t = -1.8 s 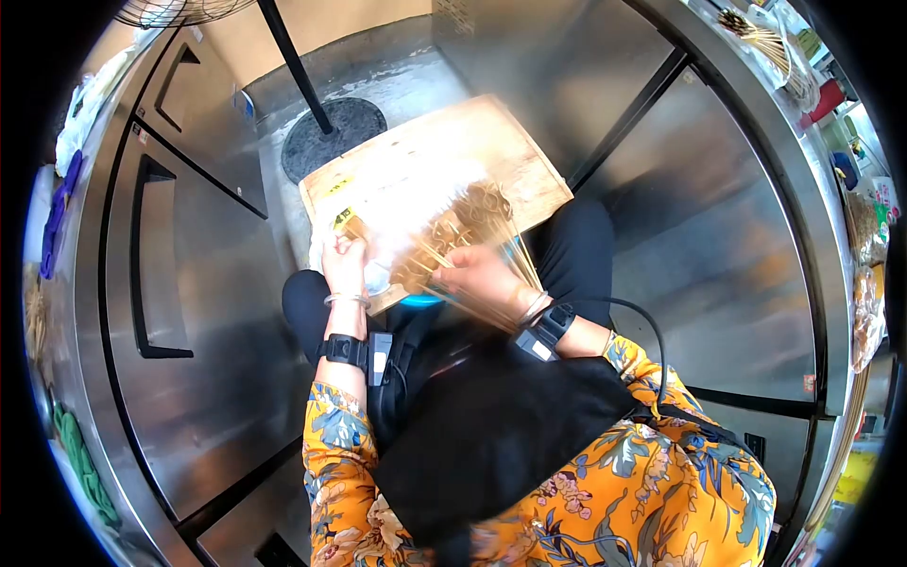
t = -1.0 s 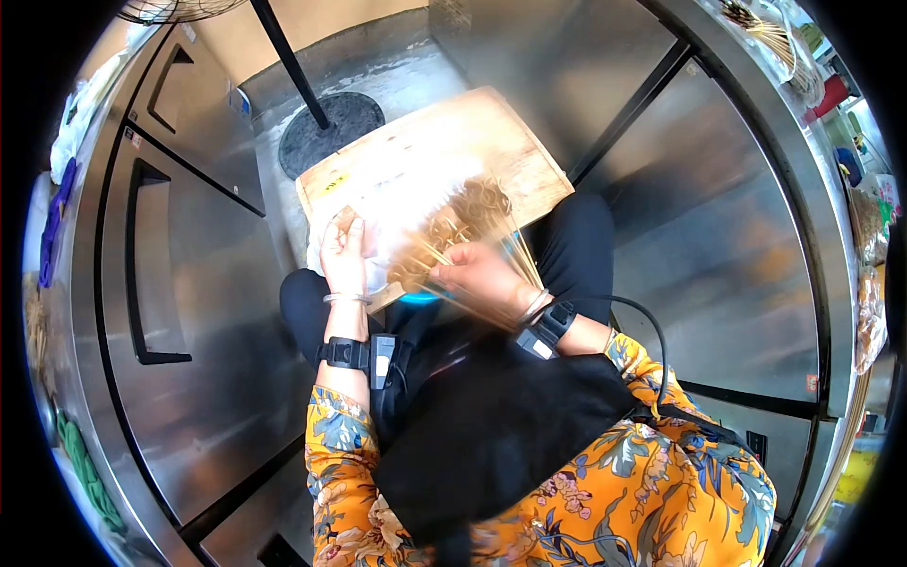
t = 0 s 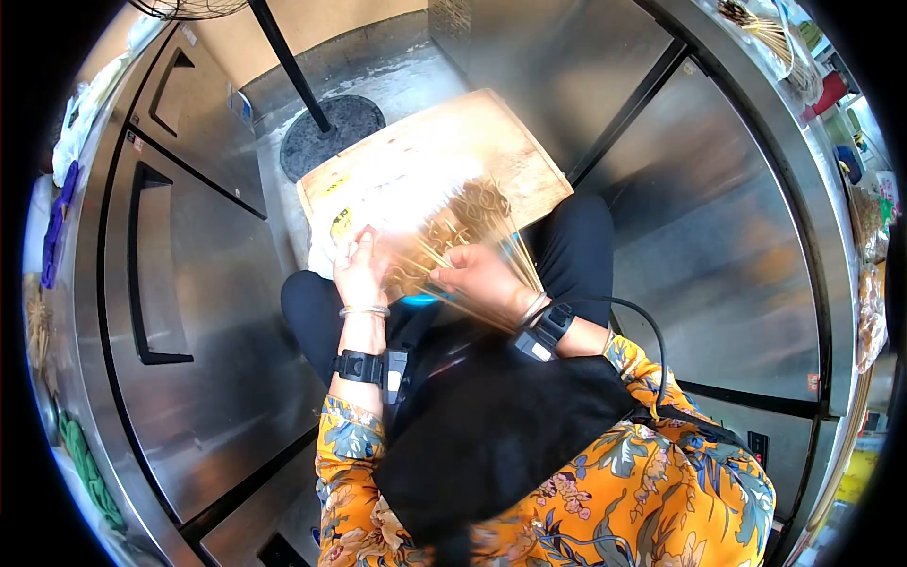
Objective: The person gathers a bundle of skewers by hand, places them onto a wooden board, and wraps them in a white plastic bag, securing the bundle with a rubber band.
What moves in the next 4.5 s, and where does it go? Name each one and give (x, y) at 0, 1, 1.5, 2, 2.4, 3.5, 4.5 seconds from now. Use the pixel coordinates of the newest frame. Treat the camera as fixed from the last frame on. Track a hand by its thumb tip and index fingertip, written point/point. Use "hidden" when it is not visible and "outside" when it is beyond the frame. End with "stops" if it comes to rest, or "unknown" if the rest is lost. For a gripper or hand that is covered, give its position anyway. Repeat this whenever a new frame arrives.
brown tofu strip: (368, 235) (385, 243) (412, 247) hidden hidden hidden hidden
brown tofu strip: hidden hidden hidden hidden (353, 227) (356, 238) (378, 245)
left hand: (366, 236)/(362, 225) (380, 238)/(377, 228) (413, 251)/(409, 246) (372, 242)/(357, 243) (358, 241)/(356, 236) (367, 242)/(357, 242) (374, 243)/(369, 234)

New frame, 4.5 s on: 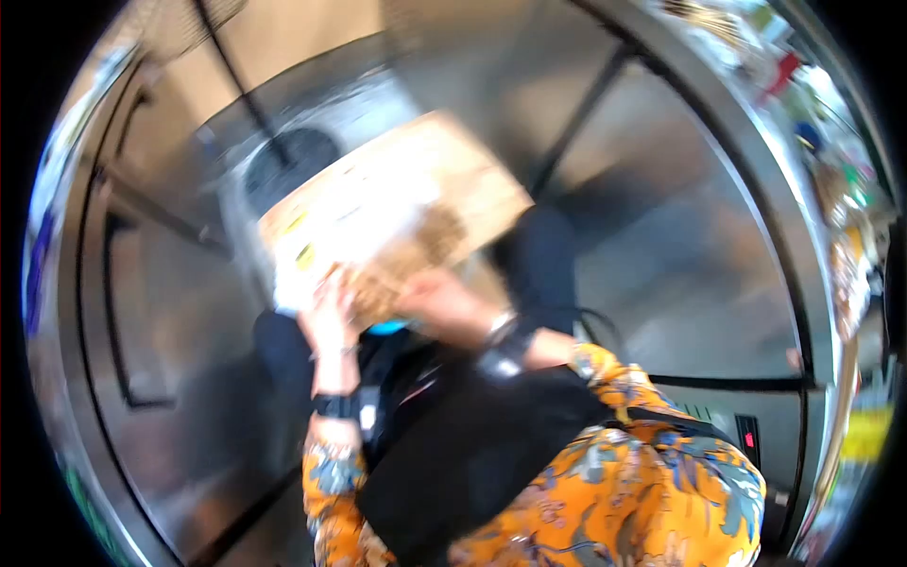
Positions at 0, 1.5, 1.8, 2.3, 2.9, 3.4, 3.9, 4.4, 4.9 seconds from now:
brown tofu strip: hidden hidden (304, 259) (311, 259) (328, 266) (341, 275) (348, 271) (351, 266) hidden
left hand: (336, 275)/(331, 266) (334, 275)/(321, 272) (313, 264)/(312, 259) (322, 265)/(320, 257) (330, 270)/(330, 268) (334, 268)/(339, 264) (337, 268)/(336, 260) (344, 264)/(339, 259) (375, 267)/(370, 259)
right hand: (398, 304)/(405, 308) (400, 297)/(406, 306) (399, 300)/(406, 309) (397, 299)/(406, 307) (398, 301)/(408, 308) (399, 300)/(409, 308) (401, 298)/(410, 306) (401, 298)/(411, 306) (408, 288)/(415, 296)

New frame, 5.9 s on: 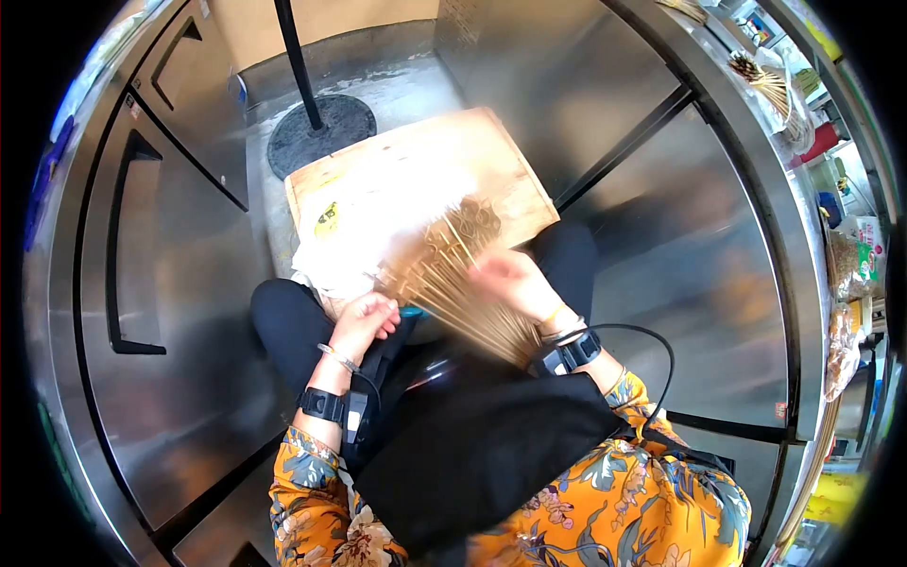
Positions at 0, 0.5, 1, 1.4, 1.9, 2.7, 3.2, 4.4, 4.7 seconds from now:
bundle of tofu skewers: (453, 281) (452, 276) (464, 275) (473, 283) (445, 276) (482, 269) (428, 203) (480, 104) (504, 151)
white plastic bag with yellow logo: (366, 224) (366, 224) (366, 224) (366, 224) (366, 224) (374, 186) (380, 98) (380, 98) (370, 97)
bare bamboo skewer: (462, 244) (429, 248) (482, 354) (691, 15) hidden hidden hidden hidden hidden
left hand: (391, 303)/(395, 310) (444, 303)/(457, 304) (441, 306)/(452, 307) (439, 306)/(450, 306) (441, 307)/(454, 307) (349, 223)/(328, 203) (335, 167)/(328, 152) (376, 112)/(376, 107) (376, 125)/(380, 112)
right hand: (475, 277)/(472, 278) (439, 262)/(440, 266) (485, 347)/(477, 350) (669, 31)/(657, 35) (535, 253)/(546, 221) (542, 336)/(529, 273) (530, 308)/(507, 242) (507, 167)/(493, 162) (520, 180)/(500, 177)

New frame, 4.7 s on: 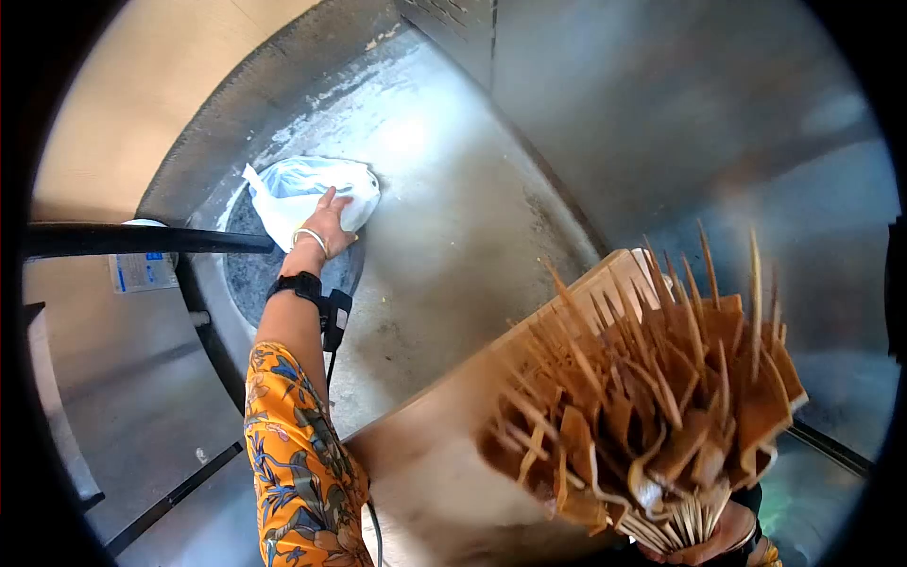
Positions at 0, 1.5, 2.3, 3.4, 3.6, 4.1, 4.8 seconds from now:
bundle of tofu skewers: (652, 422) outside outside outside outside outside outside
white plastic bag with yellow logo: (312, 196) outside outside outside outside hidden outside
left hand: (349, 239)/(346, 204) outside outside outside outside outside outside
right hand: outside/(637, 525) outside outside outside outside outside outside

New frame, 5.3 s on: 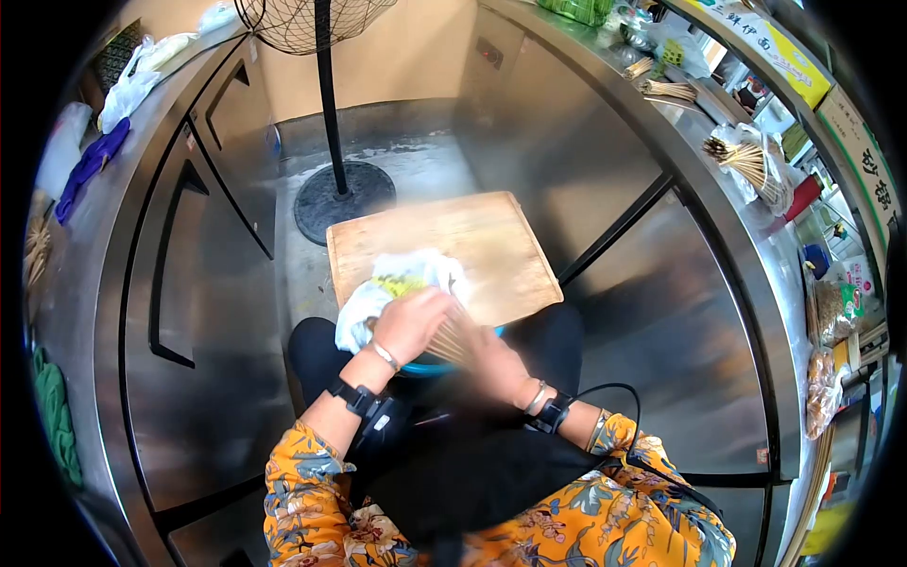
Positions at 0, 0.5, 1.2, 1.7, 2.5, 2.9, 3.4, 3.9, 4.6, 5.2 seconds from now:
bundle of tofu skewers: (446, 337) (432, 317) (432, 334) (451, 322) (423, 319) (405, 323) (428, 324) (421, 315) (394, 355) (399, 357)
white plastic bag with yellow logo: (397, 289) (396, 266) (387, 278) (418, 258) (416, 259) (430, 263) (418, 264) (420, 257) (405, 292) (410, 296)
left hand: (442, 316)/(448, 298) (360, 293)/(347, 277) (432, 336)/(424, 339) (435, 313)/(449, 313) (400, 351)/(413, 354) (400, 342)/(418, 344) (415, 329)/(419, 332) (423, 333)/(428, 337) (391, 382)/(402, 382) (394, 384)/(407, 375)
right hand: (480, 363)/(471, 319) (441, 359)/(459, 306) (445, 245)/(444, 235) (501, 261)/(495, 264) (501, 208)/(495, 198) (483, 311)/(482, 317) (466, 339)/(461, 339) (490, 232)/(492, 236) (464, 282)/(465, 283) (455, 307)/(452, 313)

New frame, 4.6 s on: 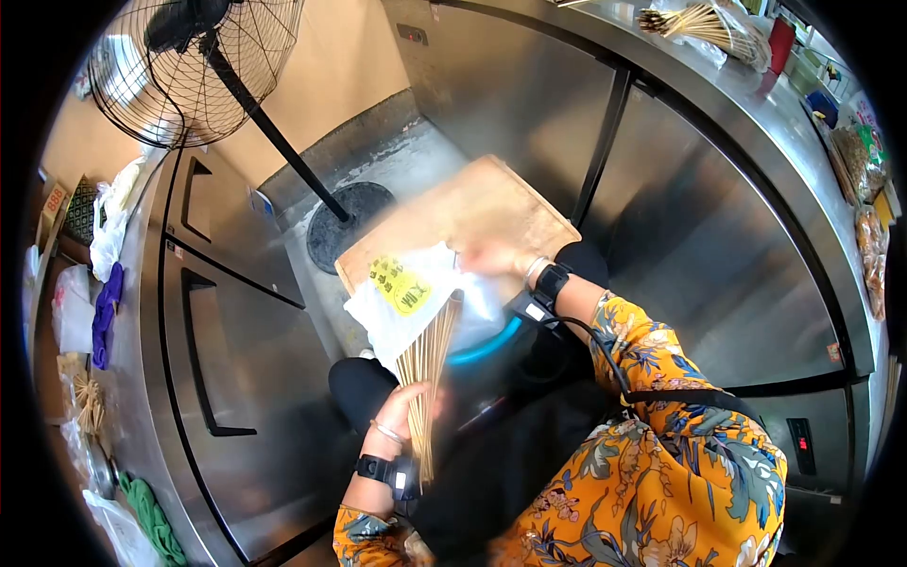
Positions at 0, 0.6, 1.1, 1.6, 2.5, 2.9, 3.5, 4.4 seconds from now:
bundle of tofu skewers: (422, 359) (428, 359) (430, 362) (429, 363) (428, 372) (418, 372) (422, 352) (436, 317)
white plastic bag with yellow logo: (415, 295) (418, 298) (418, 301) (415, 299) (418, 304) (411, 313) (427, 294) (423, 258)
left hand: (427, 385)/(439, 380) (430, 386)/(442, 373) (437, 390)/(441, 372) (435, 395)/(437, 375) (435, 405)/(433, 386) (428, 413)/(427, 396) (432, 385)/(432, 374) (446, 334)/(456, 330)
right hand: (466, 263)/(469, 264) (464, 292)/(465, 298) (460, 284)/(459, 290) (471, 257)/(464, 261) (463, 253)/(452, 259) (465, 261)/(463, 270) (480, 265)/(476, 268) (467, 308)/(466, 304)

